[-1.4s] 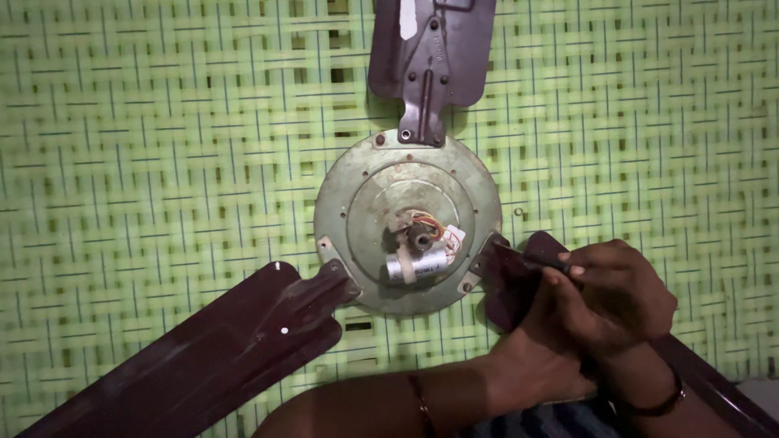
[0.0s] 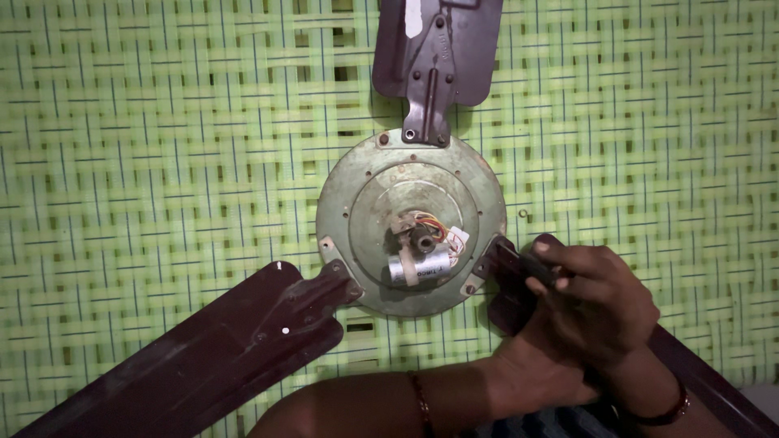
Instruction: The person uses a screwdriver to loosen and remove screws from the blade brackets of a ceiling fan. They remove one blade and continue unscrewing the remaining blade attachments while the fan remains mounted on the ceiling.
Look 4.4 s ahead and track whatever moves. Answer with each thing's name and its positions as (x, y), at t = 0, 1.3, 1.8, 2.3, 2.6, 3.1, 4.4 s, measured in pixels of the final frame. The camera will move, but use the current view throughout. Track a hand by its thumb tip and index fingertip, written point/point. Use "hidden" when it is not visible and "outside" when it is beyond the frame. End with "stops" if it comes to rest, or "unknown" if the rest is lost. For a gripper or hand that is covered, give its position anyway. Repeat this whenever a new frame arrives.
left hand: (602, 383)/(618, 322) (600, 376)/(608, 321) (605, 378)/(613, 318) (598, 380)/(609, 330) (600, 383)/(609, 329) (602, 380)/(610, 326) (623, 369)/(638, 308)
right hand: (528, 276)/(564, 278) (529, 274)/(567, 281) (537, 279)/(572, 281) (545, 287)/(561, 284) (537, 281)/(570, 275) (556, 289)/(571, 284) (511, 304)/(530, 280)

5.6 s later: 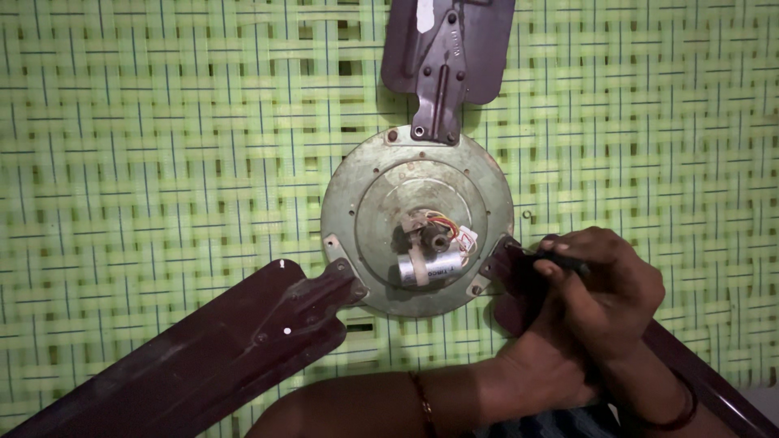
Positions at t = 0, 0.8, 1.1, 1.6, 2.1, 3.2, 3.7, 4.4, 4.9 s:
black-handled screwdriver: (557, 259) (547, 266) (544, 273) (541, 271) (547, 273) stops
left hand: (600, 377)/(613, 332) (587, 381)/(605, 349) (585, 383)/(594, 352) (592, 380)/(597, 350) (592, 382)/(611, 341) (597, 381)/(610, 349) (590, 386)/(608, 339) (592, 389)/(610, 337) (592, 387)/(603, 346)
right hand: (548, 262)/(562, 249) (549, 271)/(559, 250) (550, 285)/(560, 270) (546, 298)/(559, 268) (553, 265)/(566, 261) (547, 296)/(561, 282) (557, 285)/(570, 274) (556, 298)/(566, 273) (551, 280)/(571, 277)

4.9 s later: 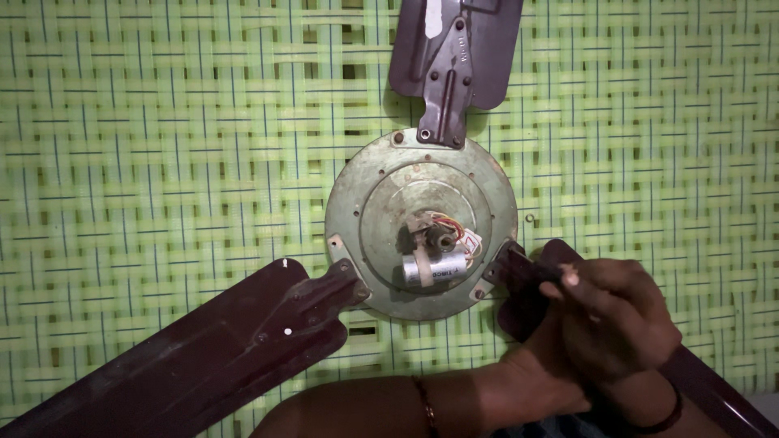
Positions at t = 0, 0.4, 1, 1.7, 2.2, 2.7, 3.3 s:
black-handled screwdriver: (548, 275) (541, 272) (550, 273) (545, 263) (545, 267) (555, 259) (578, 244)
left hand: (591, 389)/(603, 348) (606, 384)/(621, 352) (595, 383)/(609, 349) (612, 384)/(626, 342) (610, 383)/(618, 341) (618, 370)/(616, 343) (562, 231)/(536, 224)
right hand: (550, 281)/(570, 277) (544, 298)/(557, 286) (548, 280)/(574, 263) (564, 283)/(568, 257) (555, 270)/(568, 260) (581, 252)/(590, 239) (588, 238)/(596, 235)

